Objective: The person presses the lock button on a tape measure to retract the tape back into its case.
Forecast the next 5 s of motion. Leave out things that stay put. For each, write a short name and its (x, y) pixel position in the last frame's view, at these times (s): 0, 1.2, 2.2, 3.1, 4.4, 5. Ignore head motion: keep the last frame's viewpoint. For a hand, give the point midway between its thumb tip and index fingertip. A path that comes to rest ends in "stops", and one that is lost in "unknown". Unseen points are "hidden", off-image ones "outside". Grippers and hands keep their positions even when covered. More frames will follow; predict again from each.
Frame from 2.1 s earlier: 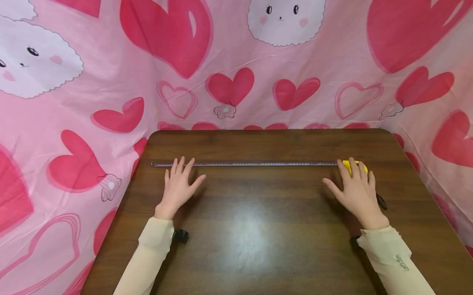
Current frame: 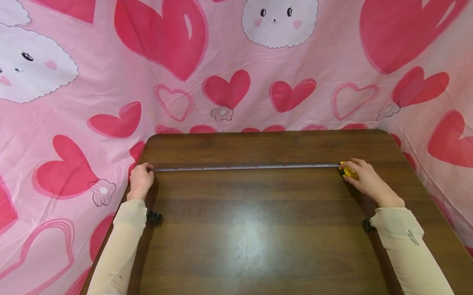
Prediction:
yellow tape measure: (349, 170) (361, 174) (364, 177) (361, 178) (356, 177) (354, 177)
left hand: (148, 170) (150, 172) (150, 174) (149, 173) (156, 171) (160, 171)
right hand: (345, 174) (360, 183) (363, 186) (359, 179) (355, 179) (353, 179)

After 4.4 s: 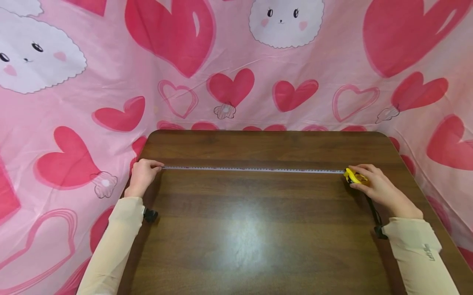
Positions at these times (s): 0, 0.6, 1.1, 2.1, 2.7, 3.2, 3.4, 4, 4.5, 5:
yellow tape measure: (356, 176) (353, 176) (349, 177) (344, 176) (340, 178) (338, 178) (336, 178) (332, 178) (330, 177) (327, 177)
left hand: (158, 166) (163, 166) (167, 167) (173, 165) (177, 166) (180, 167) (182, 168) (186, 168) (189, 168) (192, 168)
right hand: (354, 178) (352, 179) (349, 179) (342, 179) (339, 179) (336, 180) (335, 179) (330, 179) (328, 178) (325, 177)

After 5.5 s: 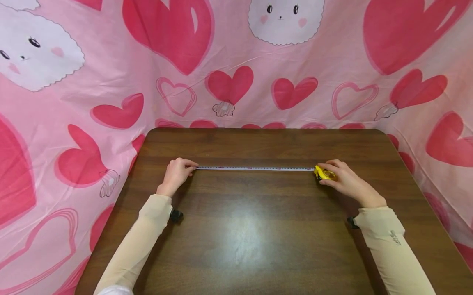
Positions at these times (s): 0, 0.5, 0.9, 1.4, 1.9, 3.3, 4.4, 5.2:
yellow tape measure: (324, 174) (323, 174) (321, 174) (319, 175) (316, 175) (312, 174) (306, 174) (303, 174)
left hand: (195, 167) (198, 167) (201, 166) (204, 167) (207, 168) (218, 167) (228, 168) (233, 168)

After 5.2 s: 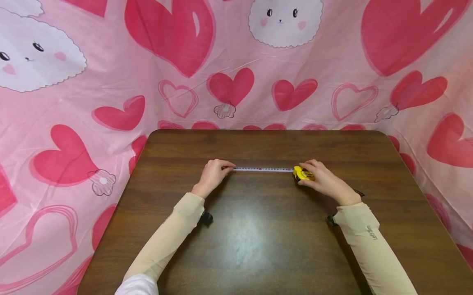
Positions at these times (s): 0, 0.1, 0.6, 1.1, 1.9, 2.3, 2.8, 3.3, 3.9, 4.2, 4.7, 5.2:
yellow tape measure: (303, 175) (303, 174) (301, 176) (299, 175) (295, 176) (293, 177) (291, 177) (287, 177) (280, 177) (278, 178) (273, 180) (271, 181)
left hand: (233, 169) (234, 169) (236, 169) (238, 170) (242, 171) (245, 171) (248, 171) (250, 172) (254, 173) (256, 173) (261, 175) (263, 175)
right hand: (301, 174) (301, 174) (299, 176) (297, 176) (293, 177) (290, 178) (287, 178) (283, 179) (277, 180) (273, 180) (269, 182) (267, 184)

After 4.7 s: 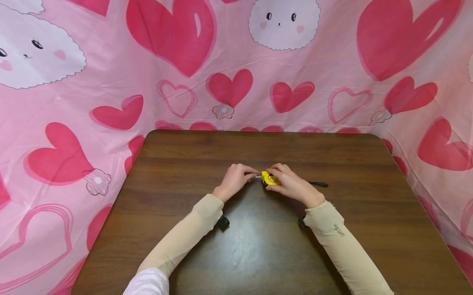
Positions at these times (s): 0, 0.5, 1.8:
yellow tape measure: (271, 179) (269, 181) (298, 175)
left hand: (259, 174) (261, 175) (220, 175)
right hand: (267, 182) (265, 183) (296, 175)

